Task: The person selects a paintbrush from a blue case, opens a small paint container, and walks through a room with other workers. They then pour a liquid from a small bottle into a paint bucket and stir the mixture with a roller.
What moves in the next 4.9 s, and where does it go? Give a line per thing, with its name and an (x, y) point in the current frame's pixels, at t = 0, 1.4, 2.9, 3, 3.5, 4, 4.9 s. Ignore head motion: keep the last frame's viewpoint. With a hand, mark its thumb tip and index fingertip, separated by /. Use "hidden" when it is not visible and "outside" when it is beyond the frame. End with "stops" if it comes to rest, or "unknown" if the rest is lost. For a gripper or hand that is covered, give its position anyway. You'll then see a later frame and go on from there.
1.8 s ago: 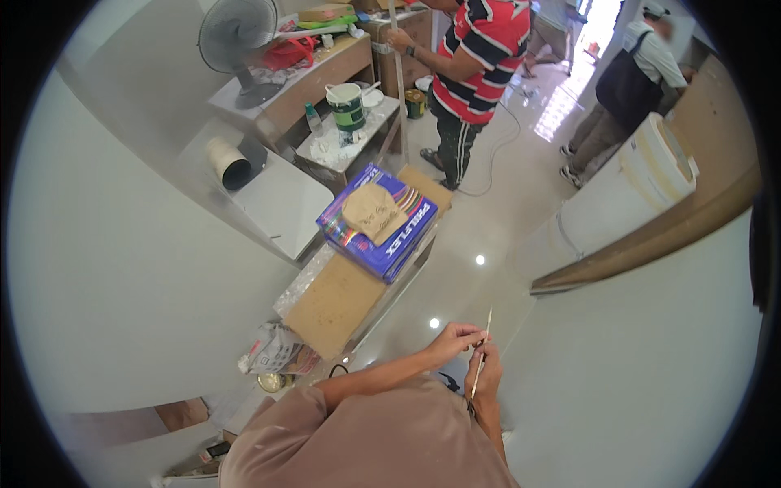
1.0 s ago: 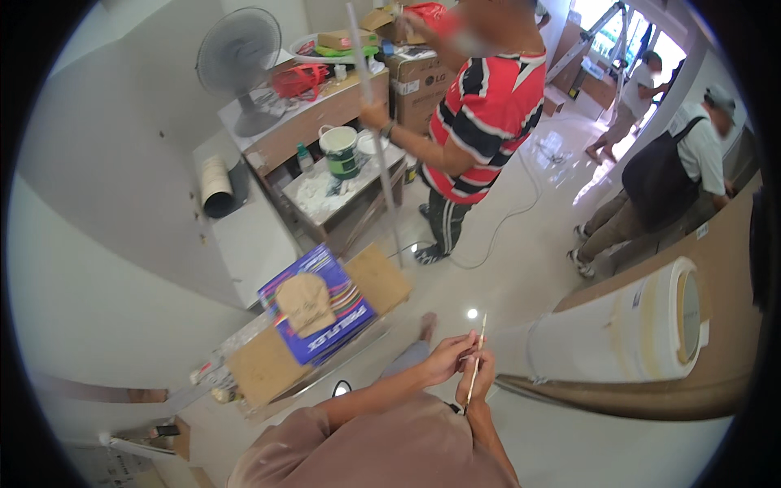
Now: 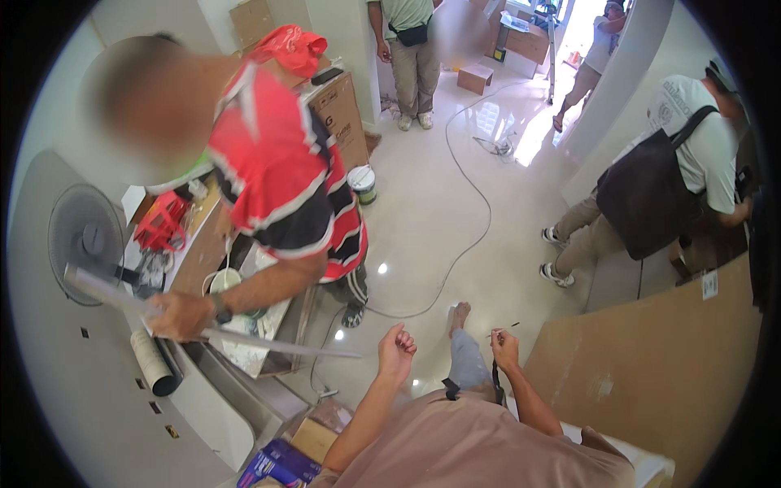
thin paintbrush: (503, 329) (462, 112) (370, 34) (370, 33) (378, 40) (382, 41) (377, 49)
white nozzle cap: hidden hidden (367, 38) (369, 37) (375, 45) (385, 47) (374, 52)
left hand: (402, 322)/(397, 336) (337, 74)/(320, 74) (377, 47)/(368, 46) (377, 47)/(367, 48) (382, 51)/(370, 46) (391, 49)/(384, 54) (381, 51)/(371, 53)
right hand: (493, 334)/(492, 334) (453, 109)/(450, 112) (366, 38)/(365, 40) (366, 38)/(365, 39) (375, 46)/(374, 48) (388, 45)/(380, 44) (377, 56)/(373, 58)

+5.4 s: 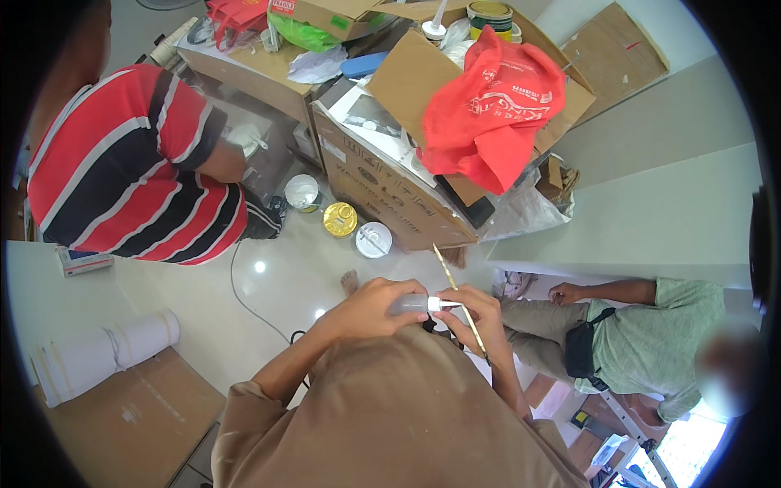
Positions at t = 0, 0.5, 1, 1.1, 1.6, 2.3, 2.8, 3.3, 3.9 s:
thin paintbrush: (461, 303) (434, 305) (432, 286) (441, 291) (451, 289) (445, 240) (423, 237) (423, 232) (415, 275)
small translucent squeeze bottle: (409, 305) (380, 298) (377, 302) (379, 299) (395, 283) (353, 277) (340, 272) (354, 259) (355, 289)
white nozzle cap: (439, 304) (409, 298) (410, 302) (412, 297) (426, 283) (428, 265) (410, 263) (397, 252) (382, 275)
left hand: (421, 322)/(422, 299) (388, 310)/(397, 286) (395, 320)/(400, 298) (396, 317)/(402, 295) (410, 299)/(416, 279) (358, 312)/(382, 269) (354, 301)/(365, 255) (367, 274)/(375, 240) (373, 293)/(373, 266)
right hand: (438, 314)/(439, 296) (406, 300)/(405, 296) (411, 314)/(408, 295) (414, 306)/(411, 289) (426, 292)/(426, 277) (426, 282)/(435, 256) (410, 282)/(417, 254) (402, 267)/(401, 244) (386, 283)/(379, 267)

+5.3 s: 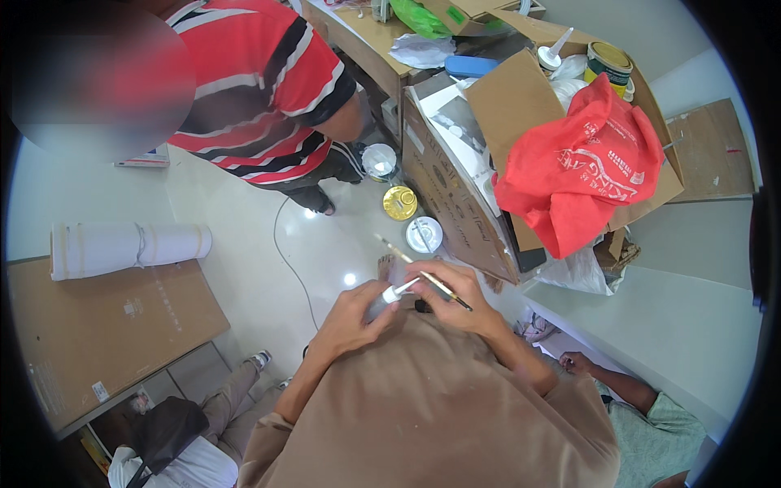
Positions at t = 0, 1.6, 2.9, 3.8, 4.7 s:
thin paintbrush: (425, 273) (346, 261) hidden hidden (384, 177)
small translucent squeeze bottle: (377, 307) (333, 267) (339, 231) (353, 229) (378, 159)
white nozzle cap: (395, 292) (336, 258) (345, 223) (360, 222) (382, 144)
left hand: (392, 309)/(394, 290) (338, 262)/(338, 261) (346, 229)/(343, 222) (359, 227)/(357, 221) (381, 145)/(385, 152)
right hand: (414, 285)/(412, 276) (376, 149)/(382, 145) (397, 182)/(397, 179) stops

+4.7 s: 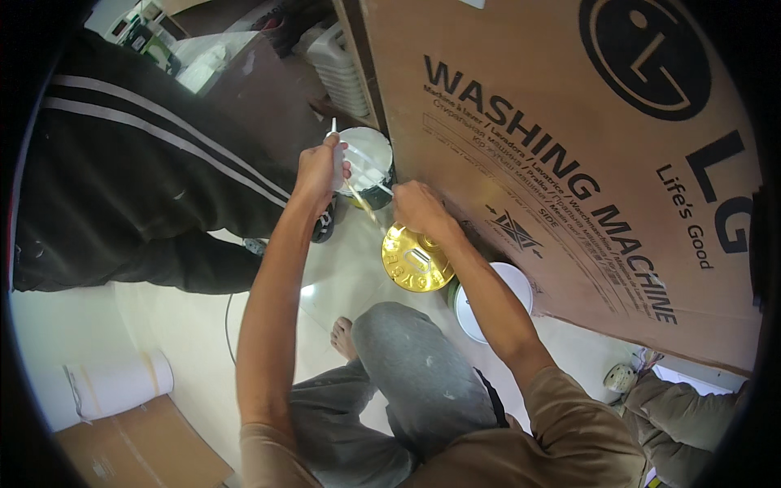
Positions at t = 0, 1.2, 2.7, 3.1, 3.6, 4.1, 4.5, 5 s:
small translucent squeeze bottle: (336, 168) (280, 126) hidden hidden hidden hidden hidden hidden
open green and yellow paint bucket: (362, 165) (339, 149) hidden hidden hidden hidden hidden hidden
left hand: (332, 135)/(346, 148) (281, 83)/(303, 96) unknown
right hand: (401, 205)/(400, 201) (346, 254)/(353, 243) unknown

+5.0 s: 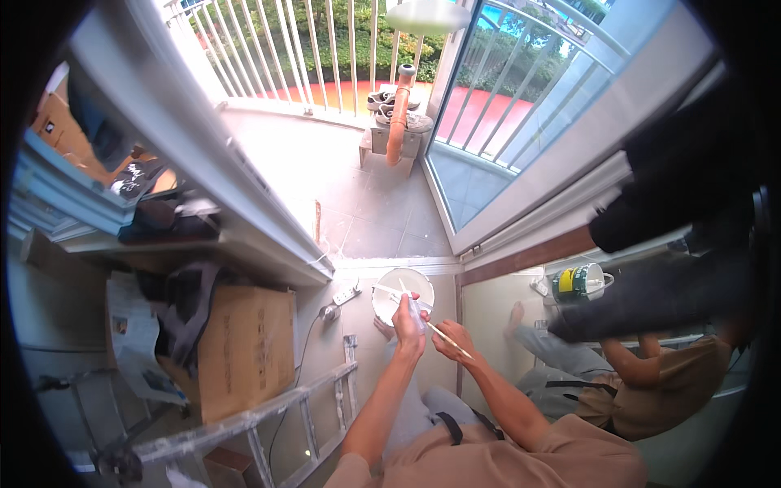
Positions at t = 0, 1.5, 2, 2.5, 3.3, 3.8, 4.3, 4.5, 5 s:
thin paintbrush: (442, 334) hidden hidden hidden hidden (314, 241) (352, 233) hidden hidden
small translucent squeeze bottle: (415, 315) (404, 200) (362, 208) (359, 263) (351, 238) (297, 241) (334, 221) (346, 217) (361, 231)
white nozzle cap: (405, 292) (407, 187) (370, 200) (363, 254) (341, 226) (325, 230) (310, 233) stops
open green and yellow paint bucket: (403, 299) (390, 219) stops
small paint roller: hidden (402, 228) (412, 220) (414, 217) (405, 215) (400, 217) (392, 218) stops
left hand: (400, 294)/(414, 295) (408, 192)/(407, 199) (371, 205)/(366, 209) (365, 256)/(361, 259) (338, 227)/(344, 229) (294, 238)/(298, 235) (334, 214)/(333, 213) (351, 215)/(347, 214) (366, 231)/(364, 229)
right hand: (435, 338)/(438, 334) (417, 238)/(418, 238) (424, 241)/(426, 243) (426, 234)/(429, 235) (420, 226)/(422, 226) (417, 226)/(417, 224) (407, 226)/(403, 223) stops

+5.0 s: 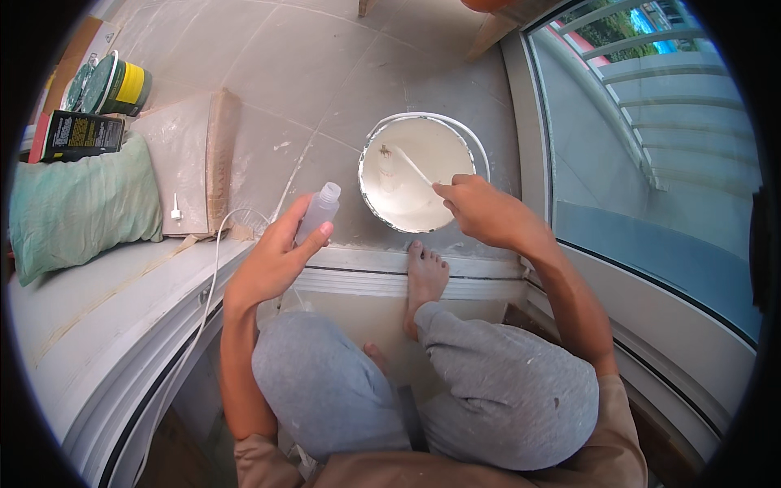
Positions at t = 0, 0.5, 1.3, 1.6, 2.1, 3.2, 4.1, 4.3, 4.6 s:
small translucent squeeze bottle: (317, 216) (333, 201) (381, 150) (402, 148) (412, 145) (420, 142) stops
small paint roller: (417, 170) (483, 154) (600, 121) (603, 119) (606, 105) (621, 85) (616, 76) stops
left hand: (332, 225)/(329, 201) (343, 214)/(338, 182) (380, 167)/(386, 134) (398, 169)/(402, 135) (410, 168)/(411, 132) (420, 168)/(422, 127) stops
right hand: (456, 206)/(446, 191) (539, 242)/(518, 217) (634, 250)/(622, 211) (637, 250)/(625, 209) (642, 245)/(630, 207) (651, 252)/(643, 210) (649, 246)/(641, 204) stops

